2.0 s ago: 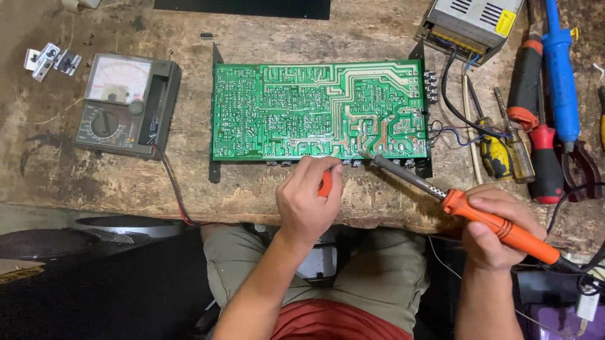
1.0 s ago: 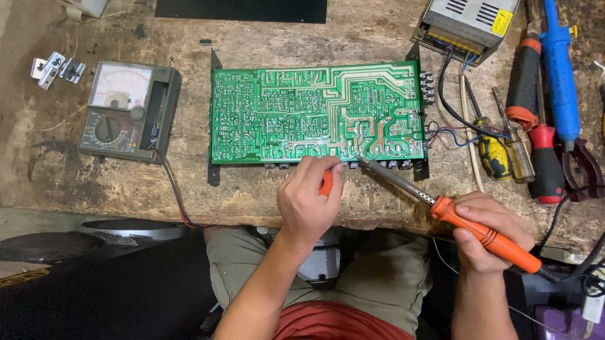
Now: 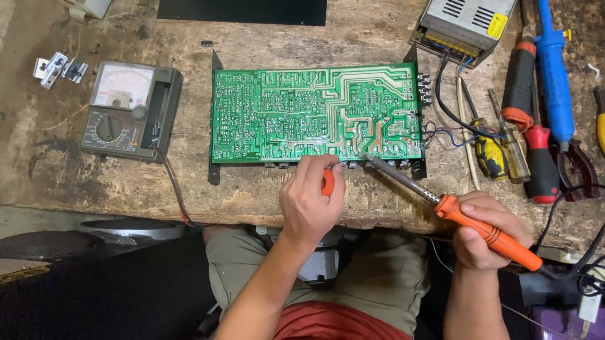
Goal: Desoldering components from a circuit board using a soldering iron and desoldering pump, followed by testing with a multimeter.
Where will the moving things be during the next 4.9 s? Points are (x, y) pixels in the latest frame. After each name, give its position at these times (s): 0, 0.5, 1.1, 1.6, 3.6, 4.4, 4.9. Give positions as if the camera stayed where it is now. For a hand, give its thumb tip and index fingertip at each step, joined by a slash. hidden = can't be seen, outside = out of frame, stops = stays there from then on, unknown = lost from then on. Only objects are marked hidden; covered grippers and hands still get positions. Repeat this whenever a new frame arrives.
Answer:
orange soldering iron: (452, 210) (442, 211) (434, 218) (435, 219) hidden (419, 184) (433, 209)
orange solder wire spool: (327, 183) (329, 183) (328, 186) (324, 187) (332, 201) (338, 214) (284, 188)
left hand: (335, 168)/(335, 164) (335, 167)/(337, 164) (333, 168)/(337, 165) (328, 170)/(330, 167) (335, 185)/(338, 183) (341, 218)/(349, 206) (291, 168)/(286, 162)
right hand: (464, 229)/(469, 212) (453, 231)/(459, 213) (444, 239)/(451, 221) (444, 240)/(451, 224) unknown

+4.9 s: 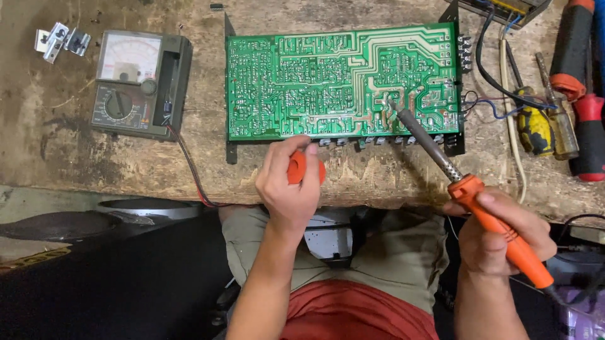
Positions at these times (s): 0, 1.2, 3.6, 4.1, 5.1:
orange soldering iron: (468, 191) (418, 195) hidden (516, 175) outside
orange solder wire spool: (303, 169) (301, 172) (304, 179) (305, 176) (310, 188)
left hand: (311, 148)/(305, 141) (306, 152)/(304, 154) (308, 158)/(308, 160) (311, 156)/(311, 156) (326, 165)/(319, 162)
right hand: (492, 243)/(487, 200) (449, 226)/(452, 194) outside/(604, 175) (533, 218)/(536, 181) (482, 77)/(494, 44)

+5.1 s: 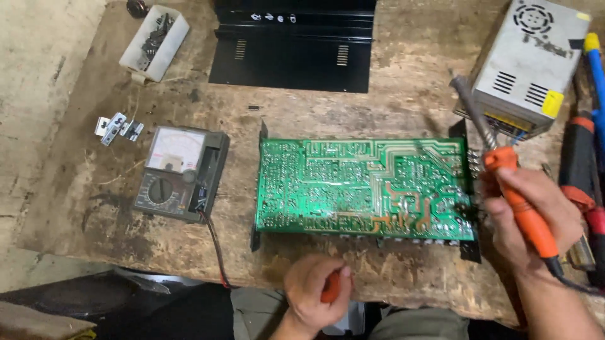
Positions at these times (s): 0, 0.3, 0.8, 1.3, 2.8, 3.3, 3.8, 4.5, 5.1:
orange soldering iron: (503, 163) (451, 164) (433, 100) (436, 119) outside outside outside hidden hidden
orange solder wire spool: (331, 287) (329, 286) (213, 174) (247, 103) (241, 106) stops
left hand: (347, 271)/(341, 267) (340, 264)/(335, 261) (196, 144)/(209, 149) (241, 87)/(245, 90) (249, 88)/(226, 74) unknown
right hand: (493, 204)/(503, 173) (463, 209)/(472, 178) (499, 117)/(487, 92) (488, 149)/(472, 124) outside outside outside outside outside

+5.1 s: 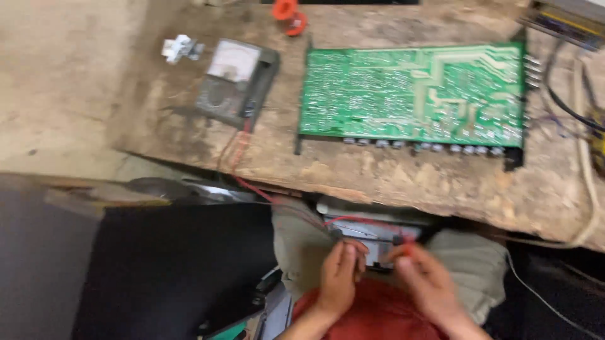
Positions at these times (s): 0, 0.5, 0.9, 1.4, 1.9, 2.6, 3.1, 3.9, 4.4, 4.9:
red multimeter probe: (408, 248) (448, 234) (495, 217) (357, 279) (395, 301) (351, 255) (444, 226) (493, 52) (526, 58) (497, 46)
black multimeter probe: (357, 264) hidden hidden hidden (357, 287) (348, 305) (306, 246) (221, 127) (309, 74) outside
green circuit board: (412, 95) (412, 95) (412, 95) (412, 95) (412, 95) (412, 95) (412, 95) (412, 95) (405, 78) (408, 48)
left hand: (350, 246)/(365, 254) (306, 259)/(311, 258) (335, 305)/(306, 314) (374, 310)/(360, 317) (345, 293)/(339, 289) (356, 304)/(345, 303) (318, 291)/(293, 303) (226, 129)/(221, 109) (319, 66)/(322, 51) outside
right hand: (398, 261)/(388, 262) (578, 225)/(573, 244) (487, 225)/(483, 205) (374, 288)/(357, 270) (363, 295)/(401, 283) (370, 283)/(352, 255) (471, 207)/(403, 196) (459, 41)/(452, 27) (509, 32)/(514, 12) (473, 38)/(474, 31)

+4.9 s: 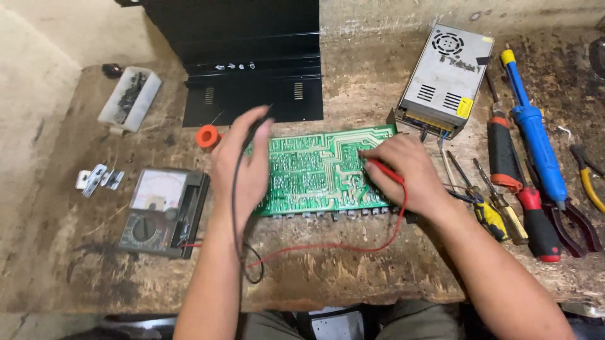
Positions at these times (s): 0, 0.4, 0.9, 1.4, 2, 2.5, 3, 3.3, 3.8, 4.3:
red multimeter probe: (386, 171) (393, 157) (374, 155) (356, 143) (378, 143) (380, 147) (377, 150) (377, 149) (376, 151) (372, 153)
black multimeter probe: (253, 131) (291, 125) (276, 134) (275, 143) (303, 151) (313, 155) stops
green circuit board: (320, 172) (308, 160) (309, 170) (302, 175) (304, 168) stops
left hand: (265, 127)/(269, 110) (301, 122)/(300, 104) (289, 129)/(287, 123) (287, 142)/(286, 133) (313, 150)/(314, 139) (322, 156)/(325, 144) (321, 158)/(324, 148) (321, 158)/(323, 150) stops
right hand: (367, 166)/(366, 160) (366, 148)/(360, 146) (351, 154)/(350, 142) (336, 142)/(332, 135) (357, 137)/(353, 140) (363, 141)/(359, 142) (358, 145)/(355, 145) (357, 145)/(350, 146) (356, 147)/(350, 149) (351, 148)/(346, 151)

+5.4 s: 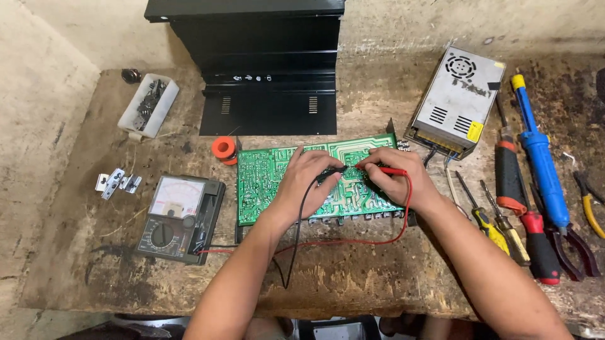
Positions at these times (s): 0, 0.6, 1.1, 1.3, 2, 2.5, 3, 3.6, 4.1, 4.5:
red multimeter probe: (385, 170) (390, 171) (387, 172) (389, 172) (389, 168) (388, 168) (388, 264) stops
black multimeter probe: (330, 173) (331, 174) (330, 175) (332, 175) (332, 172) (333, 173) (348, 195) hidden hidden hidden
blue desoldering pump: (539, 156) (539, 156) (539, 156) (539, 156) (539, 156) (539, 156) (539, 156) (590, 203) outside (331, 335)
left hand: (338, 175)/(341, 167) (339, 177)/(342, 169) (340, 179)/(342, 171) (340, 179)/(343, 171) (340, 175)/(343, 168) (342, 175)/(344, 168) (370, 197)/(375, 184) outside/(419, 286) outside outside/(346, 323)
right hand: (365, 164)/(361, 167) (370, 165)/(366, 168) (372, 165)/(367, 169) (372, 165)/(368, 168) (368, 164)/(364, 167) (370, 164)/(366, 167) (471, 211)/(461, 194) (529, 267)/(553, 249) outside outside/(495, 289)

